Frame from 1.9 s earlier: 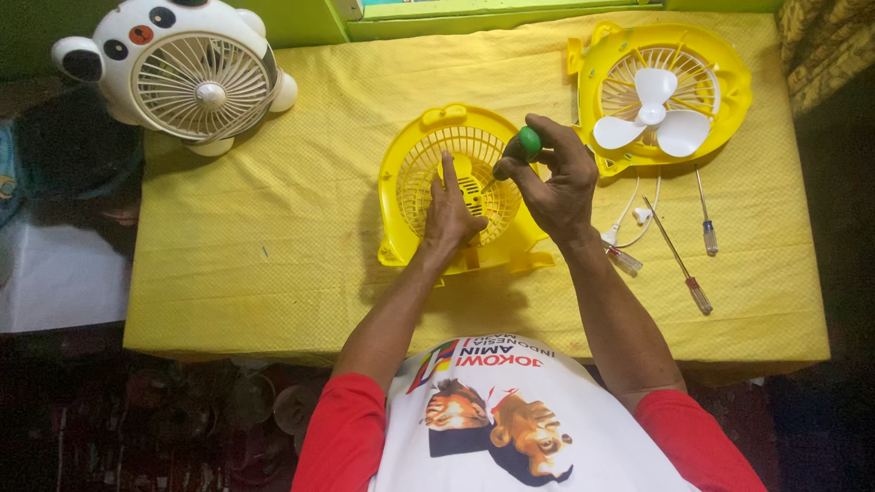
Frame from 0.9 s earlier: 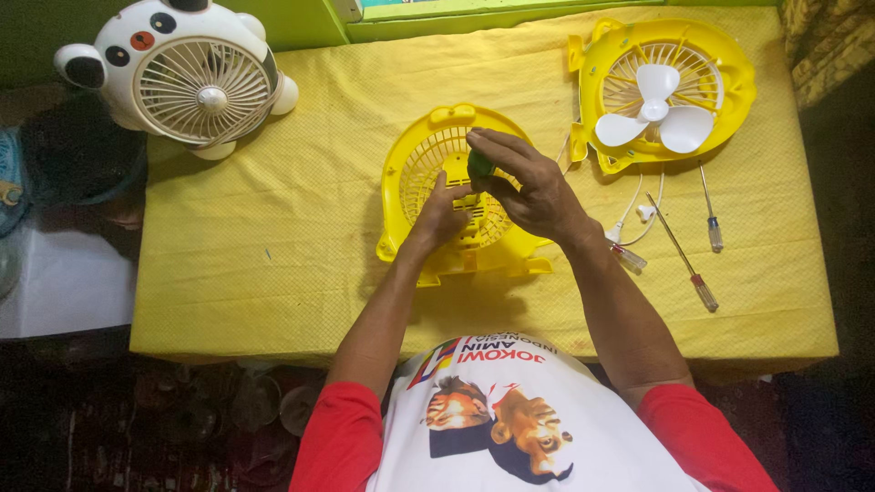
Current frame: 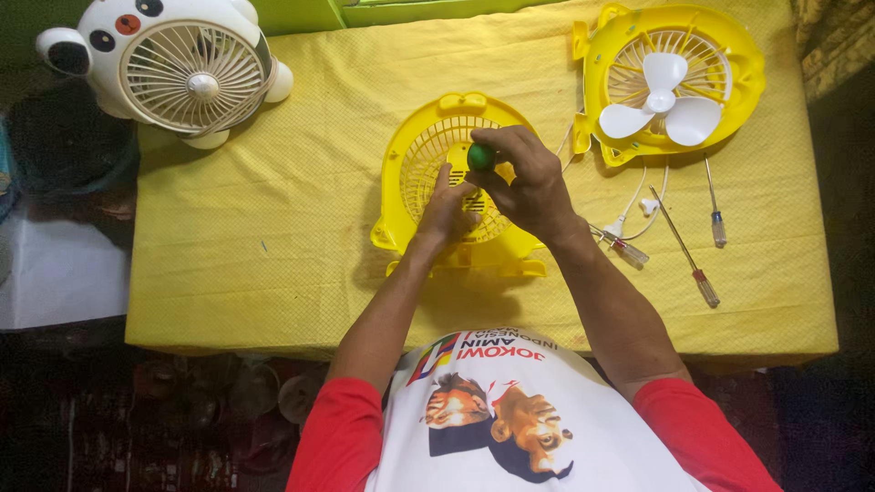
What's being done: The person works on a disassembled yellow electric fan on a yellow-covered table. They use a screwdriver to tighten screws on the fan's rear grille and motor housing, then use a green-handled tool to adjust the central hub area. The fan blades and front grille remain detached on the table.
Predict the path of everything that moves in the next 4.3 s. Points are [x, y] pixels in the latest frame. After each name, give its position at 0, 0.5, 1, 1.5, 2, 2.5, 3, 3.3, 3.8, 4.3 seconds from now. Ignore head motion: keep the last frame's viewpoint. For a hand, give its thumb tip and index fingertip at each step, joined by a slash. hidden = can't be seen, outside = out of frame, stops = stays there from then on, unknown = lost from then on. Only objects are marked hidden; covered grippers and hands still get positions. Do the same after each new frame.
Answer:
green-handled screwdriver: [480, 161] [485, 159] [484, 157] [560, 132] [597, 144] [571, 162] [560, 169] stops
yellow rear fan grille with motor housing: [459, 184] [461, 186] [459, 184] [470, 183] [476, 187] [478, 189] [475, 191] [477, 190] [478, 191] [471, 186]
left hand: [478, 219]/[481, 186] [479, 222]/[479, 183] [478, 219]/[478, 181] [498, 226]/[458, 148] [494, 220]/[457, 147] [497, 224]/[463, 151] [494, 227]/[464, 156] [496, 222]/[466, 156] [492, 233]/[464, 156] [487, 223]/[461, 157]
right hand: [473, 174]/[479, 134] [475, 173]/[474, 128] [471, 170]/[482, 131] [546, 134]/[586, 96] [577, 147]/[615, 115] [554, 170]/[582, 138] [545, 177]/[568, 146] [544, 179]/[567, 147] [545, 178]/[568, 147] [541, 172]/[562, 140]

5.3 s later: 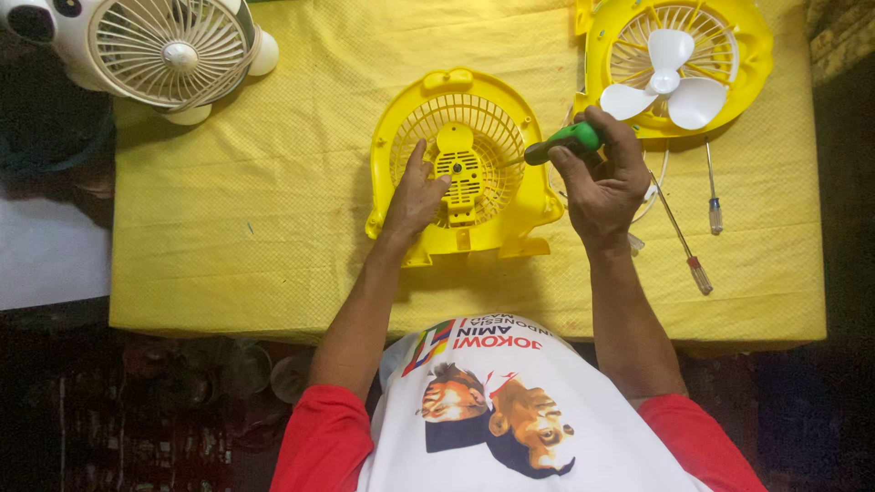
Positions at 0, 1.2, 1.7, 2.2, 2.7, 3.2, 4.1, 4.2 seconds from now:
green-handled screwdriver: [554, 145] [579, 188] [651, 198] [695, 204] [733, 210] [691, 213] [532, 197] [532, 197]
small screwdriver with clear and red handle: [634, 243] [634, 243] [634, 243] [634, 243] [643, 247] [652, 230] [527, 186] [495, 185]
left hand: [446, 179]/[419, 141] [487, 209]/[475, 126] [488, 204]/[480, 129] [608, 226]/[618, 215] [645, 245]/[649, 239] [655, 237]/[662, 218] [525, 205]/[520, 183] [492, 203]/[490, 181]
right hand: [555, 151]/[588, 112] [599, 202]/[649, 181] [667, 192]/[718, 169] [694, 181]/[720, 154] [721, 179]/[743, 150] [676, 178]/[702, 153] [521, 196]/[525, 173] [490, 193]/[488, 173]

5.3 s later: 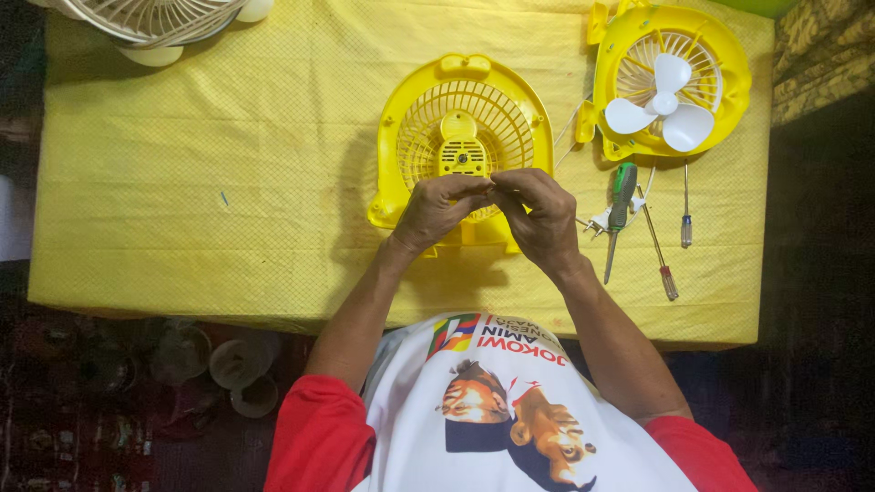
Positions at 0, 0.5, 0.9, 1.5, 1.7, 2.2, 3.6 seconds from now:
small screwdriver with clear and red handle: [485, 186] [476, 190] [465, 193] [470, 191] [470, 188] [463, 191] [460, 197]
left hand: [486, 200]/[488, 183] [480, 203]/[482, 186] [480, 204]/[480, 191] [481, 205]/[481, 187] [474, 204]/[475, 188] [469, 204]/[471, 190] [464, 206]/[460, 193]
right hand: [494, 194]/[496, 177] [487, 196]/[488, 178] [484, 202]/[476, 181] [484, 199]/[480, 182] [482, 197]/[479, 180] [473, 199]/[470, 181] [466, 202]/[468, 186]

